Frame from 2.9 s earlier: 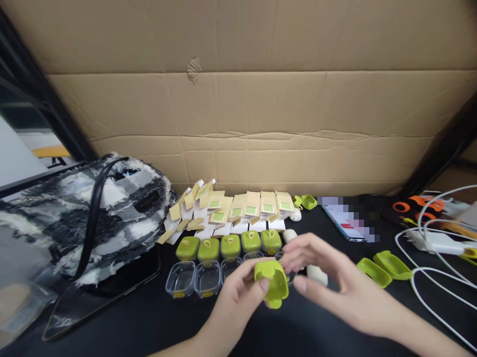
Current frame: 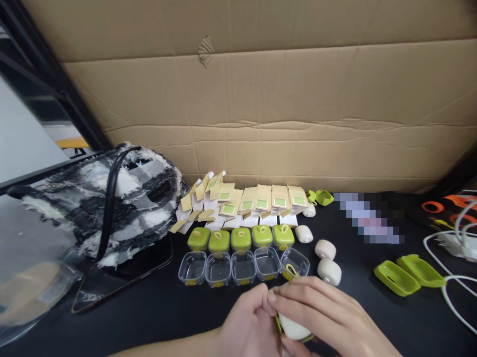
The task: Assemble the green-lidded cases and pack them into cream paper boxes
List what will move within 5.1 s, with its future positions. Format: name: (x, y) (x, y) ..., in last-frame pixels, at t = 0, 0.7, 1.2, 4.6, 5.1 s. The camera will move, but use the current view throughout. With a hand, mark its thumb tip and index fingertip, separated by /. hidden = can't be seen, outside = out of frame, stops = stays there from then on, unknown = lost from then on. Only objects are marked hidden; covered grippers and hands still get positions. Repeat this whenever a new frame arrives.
green case lid: (287, 329) (278, 295) (279, 301) (268, 257) (268, 257)
green case lid: (397, 278) (397, 278) (397, 278) (309, 326) (300, 330)
white rounded insert: (295, 325) (279, 311) (283, 317) hidden hidden
left hand: (288, 301)/(294, 310) (315, 334)/(292, 300) (313, 348)/(292, 302) (316, 350)/(309, 310) (299, 328)/(290, 302)
right hand: (283, 334)/(267, 300) (300, 324)/(291, 320) (299, 322)/(299, 332) unknown

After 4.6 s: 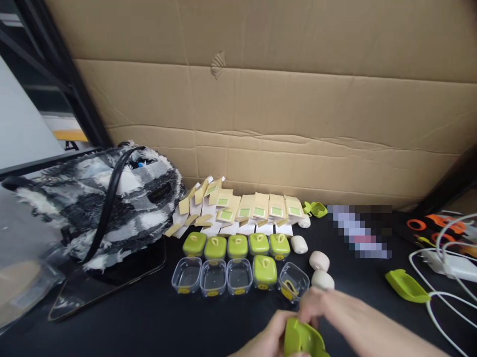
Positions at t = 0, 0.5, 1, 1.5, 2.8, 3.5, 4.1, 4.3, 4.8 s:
green case lid: (304, 340) (294, 345) (289, 343) stops
green case lid: (318, 209) (314, 205) (352, 211) (375, 220) (350, 270) (361, 279) (318, 254) (319, 257) (326, 260)
white rounded insert: (323, 281) (323, 281) (330, 287) (346, 279) (332, 258) (346, 265) (315, 260) (318, 267) (326, 272)
left hand: outside/(304, 324) (294, 342)/(285, 314) (328, 295)/(324, 270) (355, 299)/(352, 275) (341, 266)/(321, 250) (347, 256)/(326, 248) (343, 261)/(323, 250) (342, 290)/(323, 259) (345, 294)/(330, 261)

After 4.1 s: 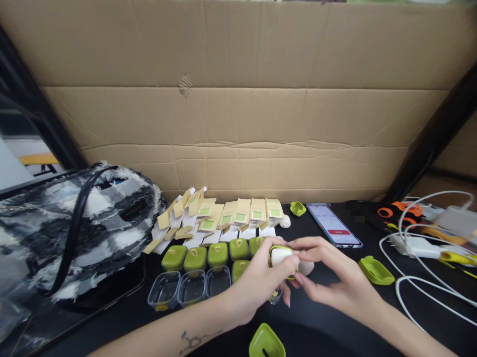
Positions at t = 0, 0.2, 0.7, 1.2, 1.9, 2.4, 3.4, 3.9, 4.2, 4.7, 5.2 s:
green case lid: (267, 343) (267, 343) (267, 343) (267, 343) (267, 343) (267, 343) (267, 343) (268, 350) (266, 346) (261, 335) (262, 319)
green case lid: (282, 253) (284, 256) (290, 258) (287, 253) (264, 258) (221, 281) stops
white rounded insert: (282, 259) (285, 265) (292, 269) (287, 257) hidden hidden hidden hidden hidden hidden hidden
left hand: (302, 256)/(290, 248) (306, 284)/(291, 257) (308, 288)/(297, 259) (312, 270)/(292, 246) (218, 316)/(216, 276) (219, 322)/(213, 278) (214, 299)/(214, 272) outside/(271, 323) outside/(269, 326) (258, 355)/(269, 307) (253, 336)/(259, 300)
right hand: (300, 269)/(297, 264) (304, 277)/(304, 280) (311, 277)/(311, 285) (302, 280)/(295, 243) (257, 272)/(252, 239) (218, 306)/(211, 277) (220, 299)/(219, 267) (309, 248)/(298, 245) (286, 269)/(278, 271) (268, 285)/(274, 284) (275, 259)/(274, 262)

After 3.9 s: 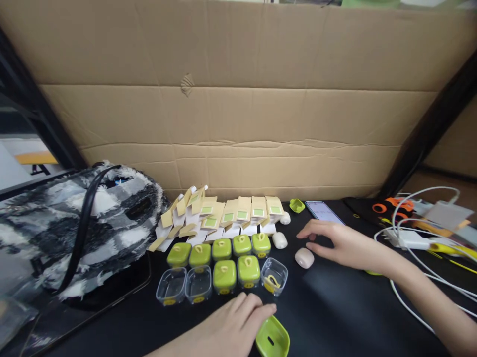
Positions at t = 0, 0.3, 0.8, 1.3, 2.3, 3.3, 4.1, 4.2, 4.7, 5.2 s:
green case lid: (273, 338) (270, 336) (267, 323) (268, 309) (265, 307) (263, 311) (255, 336) (255, 336) (268, 333) (254, 321)
pale pink rounded insert: (304, 258) (304, 258) (304, 258) (304, 258) (304, 258) (304, 258) (304, 258) (304, 258) (307, 254) (275, 305)
small yellow loop strap: hidden hidden hidden (275, 246) (265, 302) (263, 306) hidden hidden hidden hidden
left hand: outside/(275, 314) outside/(272, 317) (265, 341)/(273, 298) (260, 324)/(264, 291) (262, 311)/(263, 311) (257, 307)/(269, 300) (262, 329)/(264, 322) (263, 329)/(265, 322) (260, 329)/(270, 311) (254, 322)/(268, 304)
right hand: (309, 242)/(299, 240) (288, 263)/(280, 265) (270, 278)/(276, 277) (277, 254)/(277, 256) (275, 297)/(271, 309) (264, 305)/(260, 297) (305, 248)/(295, 245) (309, 241)/(299, 238) (306, 262)/(296, 251) (271, 320)/(266, 290)

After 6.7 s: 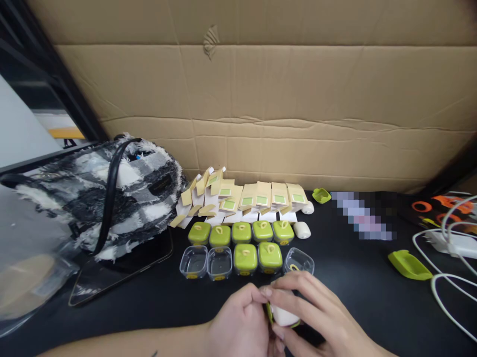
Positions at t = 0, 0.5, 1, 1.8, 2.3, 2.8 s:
green case lid: (273, 317) (274, 327) (279, 304) (275, 301) (279, 298) (273, 302)
pale pink rounded insert: (285, 314) (284, 321) (270, 303) (278, 316) (283, 313) (273, 326)
left hand: (272, 289)/(279, 299) (274, 305)/(272, 308) (270, 279)/(284, 300) (301, 325)/(290, 308) (288, 309)/(288, 301) (278, 290)/(277, 290)
right hand: (281, 320)/(265, 299) (276, 322)/(260, 302) (286, 329)/(273, 282) (301, 319)/(296, 334) (304, 318)/(295, 317) (296, 321)/(287, 328)

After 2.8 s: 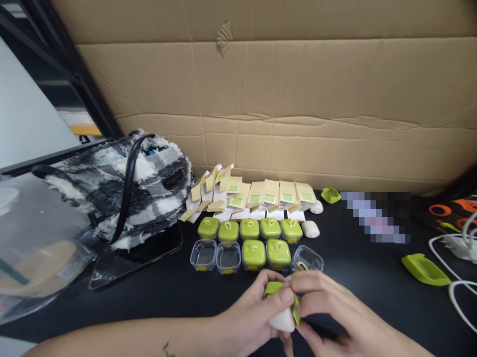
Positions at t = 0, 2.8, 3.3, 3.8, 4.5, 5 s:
green case lid: (282, 296) (224, 261) (227, 256) stops
green case lid: (331, 195) (331, 195) (332, 195) (333, 194) (400, 205) (359, 227)
white rounded insert: (317, 207) (317, 207) (317, 207) (317, 207) (321, 205) (305, 232)
right hand: (305, 316)/(297, 321) (222, 279)/(217, 252) (313, 193)/(303, 193) (326, 189)/(324, 182) (382, 214)/(395, 194) (350, 240)/(351, 212)

